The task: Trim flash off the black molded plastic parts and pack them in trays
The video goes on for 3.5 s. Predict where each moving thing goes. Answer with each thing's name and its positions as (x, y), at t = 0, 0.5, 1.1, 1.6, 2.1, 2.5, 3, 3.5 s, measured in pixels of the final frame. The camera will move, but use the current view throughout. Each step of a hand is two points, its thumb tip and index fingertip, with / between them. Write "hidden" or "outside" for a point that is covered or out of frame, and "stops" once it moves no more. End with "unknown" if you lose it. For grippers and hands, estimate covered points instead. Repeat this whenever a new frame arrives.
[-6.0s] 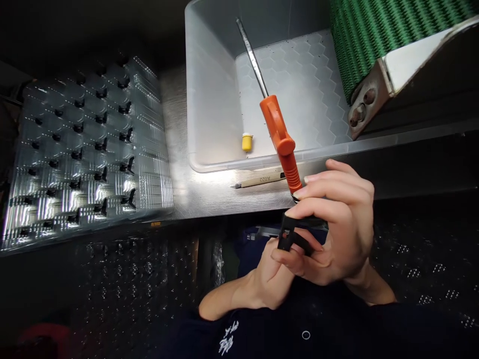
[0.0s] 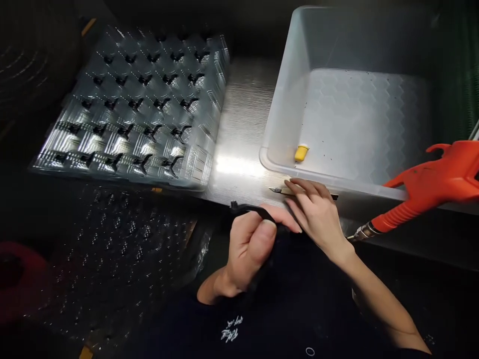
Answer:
black curved plastic part: (271, 225) (270, 239) (288, 242) (294, 260) (293, 255) (287, 249) (288, 250) (286, 244)
slim metal utility knife: (299, 192) (310, 200) (396, 297) (401, 275) (398, 268) (392, 261) (388, 255) (379, 249)
left hand: (272, 223)/(298, 240) (268, 231)/(291, 245) (301, 239)/(306, 257) (299, 260)/(316, 264) (293, 251)/(307, 262) (286, 242)/(297, 255) (291, 240)/(295, 260) (285, 235)/(289, 253)
right hand: (288, 200)/(280, 185) (300, 195)/(292, 193) (334, 297)/(326, 252) (299, 285)/(311, 241) (292, 261)/(325, 243) (291, 247)/(333, 248) (288, 253)/(332, 245) (286, 242)/(330, 246)

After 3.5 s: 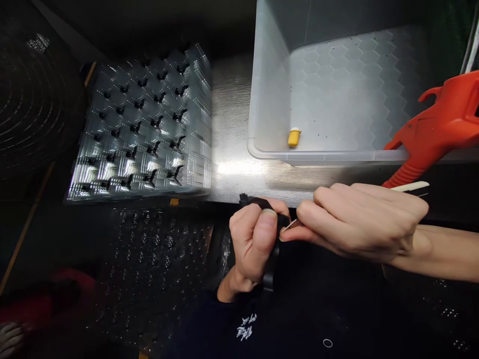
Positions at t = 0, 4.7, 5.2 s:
black curved plastic part: (280, 223) (299, 215) (307, 217)
slim metal utility knife: (356, 204) (338, 225) (342, 220)
left hand: (274, 213)/(287, 233) (302, 203)/(288, 235) unknown
right hand: (276, 220)/(327, 219) (308, 220)/(316, 233) (308, 225)/(332, 233)

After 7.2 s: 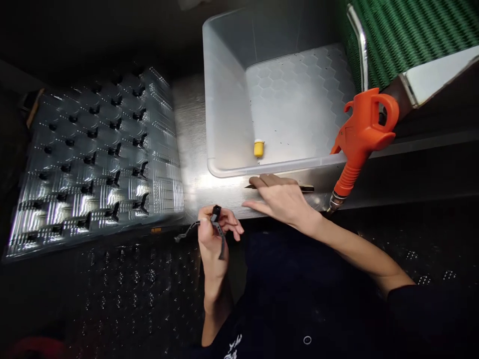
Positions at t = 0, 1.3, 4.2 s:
black curved plastic part: (215, 219) (135, 264) (303, 237)
orange air blow gun: (362, 130) (298, 265) (312, 135)
left hand: (206, 208)/(222, 217) (122, 241)/(156, 238) (329, 259)/(314, 197)
right hand: (241, 200)/(250, 184) (304, 266)/(288, 261) (329, 225)/(301, 218)

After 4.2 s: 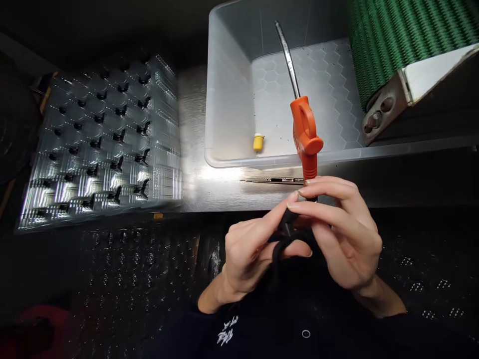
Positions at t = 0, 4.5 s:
black curved plastic part: (288, 229) (338, 247)
left hand: (311, 253)/(301, 191) (308, 247)/(341, 258)

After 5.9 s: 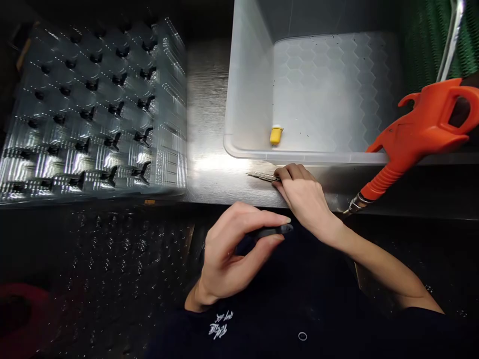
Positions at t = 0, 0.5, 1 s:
black curved plastic part: (271, 232) (251, 226) (271, 246)
slim metal utility knife: (277, 178) (339, 215) (321, 242)
left hand: (281, 234)/(286, 223) (261, 223)/(269, 210) (276, 251)/(286, 229)
right hand: (276, 181)/(274, 177) (330, 211)/(300, 191) (304, 253)/(274, 203)

